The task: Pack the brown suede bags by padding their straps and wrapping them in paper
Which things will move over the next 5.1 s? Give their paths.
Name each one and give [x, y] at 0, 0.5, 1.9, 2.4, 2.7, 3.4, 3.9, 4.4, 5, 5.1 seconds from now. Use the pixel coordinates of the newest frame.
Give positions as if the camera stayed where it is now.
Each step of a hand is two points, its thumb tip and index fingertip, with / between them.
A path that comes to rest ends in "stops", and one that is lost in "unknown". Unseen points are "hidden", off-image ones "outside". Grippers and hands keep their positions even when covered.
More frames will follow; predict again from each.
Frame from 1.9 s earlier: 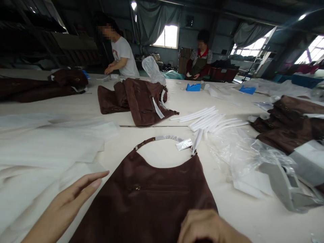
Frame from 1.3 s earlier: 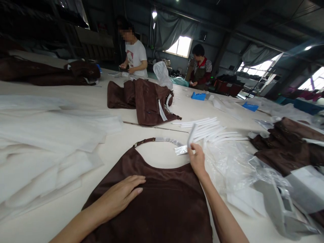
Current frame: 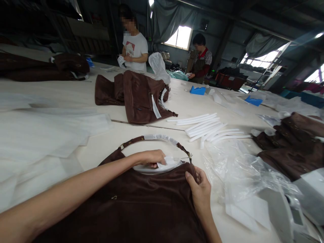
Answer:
brown suede bag: [137, 209] [139, 213] [109, 204] [88, 232] outside outside outside [75, 241] [98, 229] [103, 226]
small white padding sheet: [248, 211] [248, 211] [249, 205] [261, 234] [206, 170] [172, 197] [166, 183] [168, 184] [169, 182] [170, 182]
left hand: [171, 161]/[164, 163] [180, 157]/[176, 160] [182, 192]/[180, 182] [176, 199]/[177, 181] [174, 205]/[177, 191] [167, 196]/[167, 199] [171, 196]/[159, 201] [172, 177]/[169, 176] [178, 183]/[173, 180] [177, 183]/[173, 180]
right hand: [188, 173]/[190, 168] [194, 213]/[197, 198] [264, 210]/[265, 208] outside/[274, 230] [217, 180]/[213, 174] [170, 191]/[170, 196] [171, 188]/[172, 184] [176, 182]/[174, 177] [192, 182]/[181, 187] [190, 184]/[181, 186]

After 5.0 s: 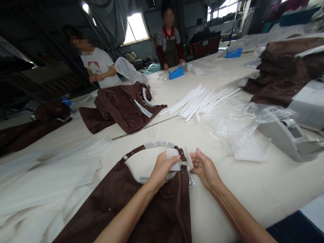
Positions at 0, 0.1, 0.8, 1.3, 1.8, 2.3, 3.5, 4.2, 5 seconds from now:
brown suede bag: [134, 213] [137, 209] [135, 209] [130, 221] [128, 215] [125, 219] [140, 185] [189, 184] [190, 178]
small white padding sheet: [178, 160] [179, 160] [174, 160] [172, 160] [172, 160] [175, 165] [187, 159] [195, 164] [194, 163]
piece of clear tape: hidden hidden hidden hidden hidden hidden hidden [306, 131] outside
left hand: [183, 157]/[180, 157] [182, 157]/[180, 157] [177, 153]/[175, 156] [176, 155]/[171, 156] [176, 159]/[179, 161] [176, 155]/[180, 165] [193, 157]/[190, 161] [199, 163]/[196, 165] [197, 162]/[195, 164]
right hand: [195, 151]/[189, 159] [194, 153]/[189, 158] [178, 158]/[178, 165] [179, 161]/[180, 167] [176, 161]/[179, 170] [176, 166]/[177, 171] [203, 154]/[204, 160] [305, 129]/[310, 135] outside

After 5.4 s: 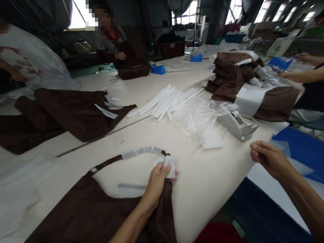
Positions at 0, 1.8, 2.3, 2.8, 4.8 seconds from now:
brown suede bag: [94, 219] hidden hidden outside hidden
small white padding sheet: [170, 167] hidden hidden [173, 165] [171, 142]

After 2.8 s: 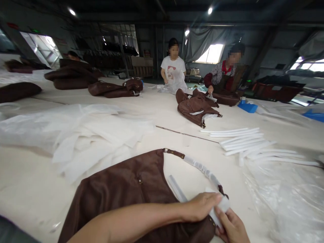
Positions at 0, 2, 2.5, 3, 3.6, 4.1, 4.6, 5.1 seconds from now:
brown suede bag: [124, 199] hidden [184, 224] [167, 242] [158, 226] [153, 229] stops
small white padding sheet: [220, 208] [233, 184] stops
small white padding sheet: hidden outside outside outside [187, 176] [186, 181] [179, 163] [174, 167]
right hand: [213, 206]/[214, 210] outside/[301, 236] outside/[294, 241] outside [193, 175]/[194, 170] [187, 174]/[190, 171] [184, 164]/[184, 158] [179, 166]/[180, 161]

